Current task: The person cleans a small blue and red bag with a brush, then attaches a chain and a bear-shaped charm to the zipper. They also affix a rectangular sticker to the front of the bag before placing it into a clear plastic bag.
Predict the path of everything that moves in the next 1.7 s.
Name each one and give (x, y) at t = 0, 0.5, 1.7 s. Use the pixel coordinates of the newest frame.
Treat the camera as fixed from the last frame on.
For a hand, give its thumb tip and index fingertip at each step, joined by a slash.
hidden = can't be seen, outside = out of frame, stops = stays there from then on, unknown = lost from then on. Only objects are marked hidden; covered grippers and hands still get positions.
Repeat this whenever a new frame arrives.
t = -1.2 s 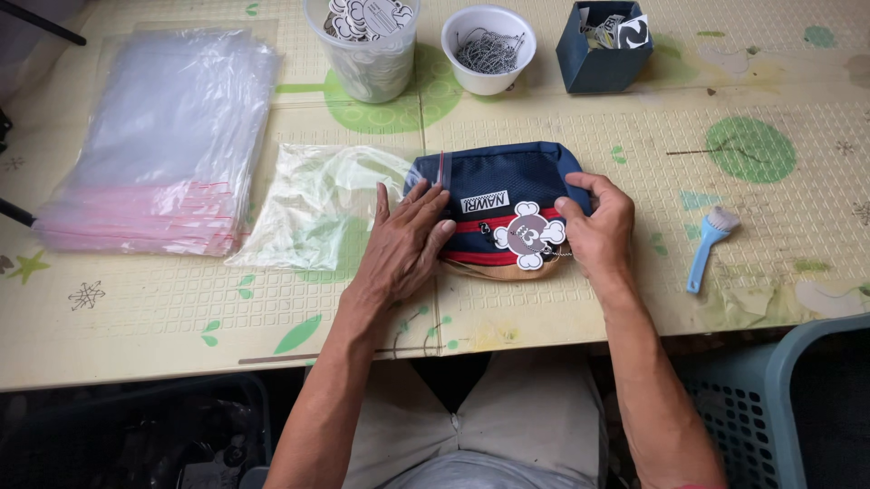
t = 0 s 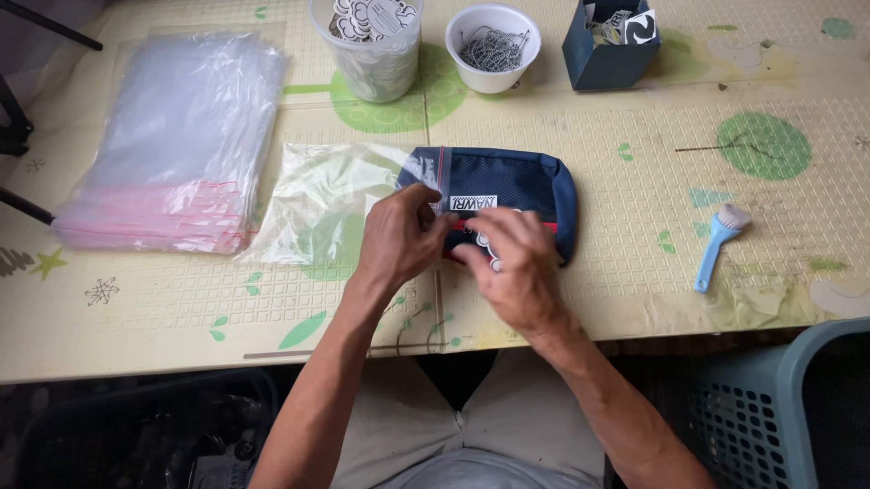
blue and red zip pouch with charm: (489, 208) (473, 211) (452, 211)
left hand: (452, 221)/(442, 203) (446, 181)/(439, 155) (437, 209)/(428, 197)
right hand: (457, 245)/(467, 226) (549, 209)/(560, 185) (526, 210)/(541, 186)

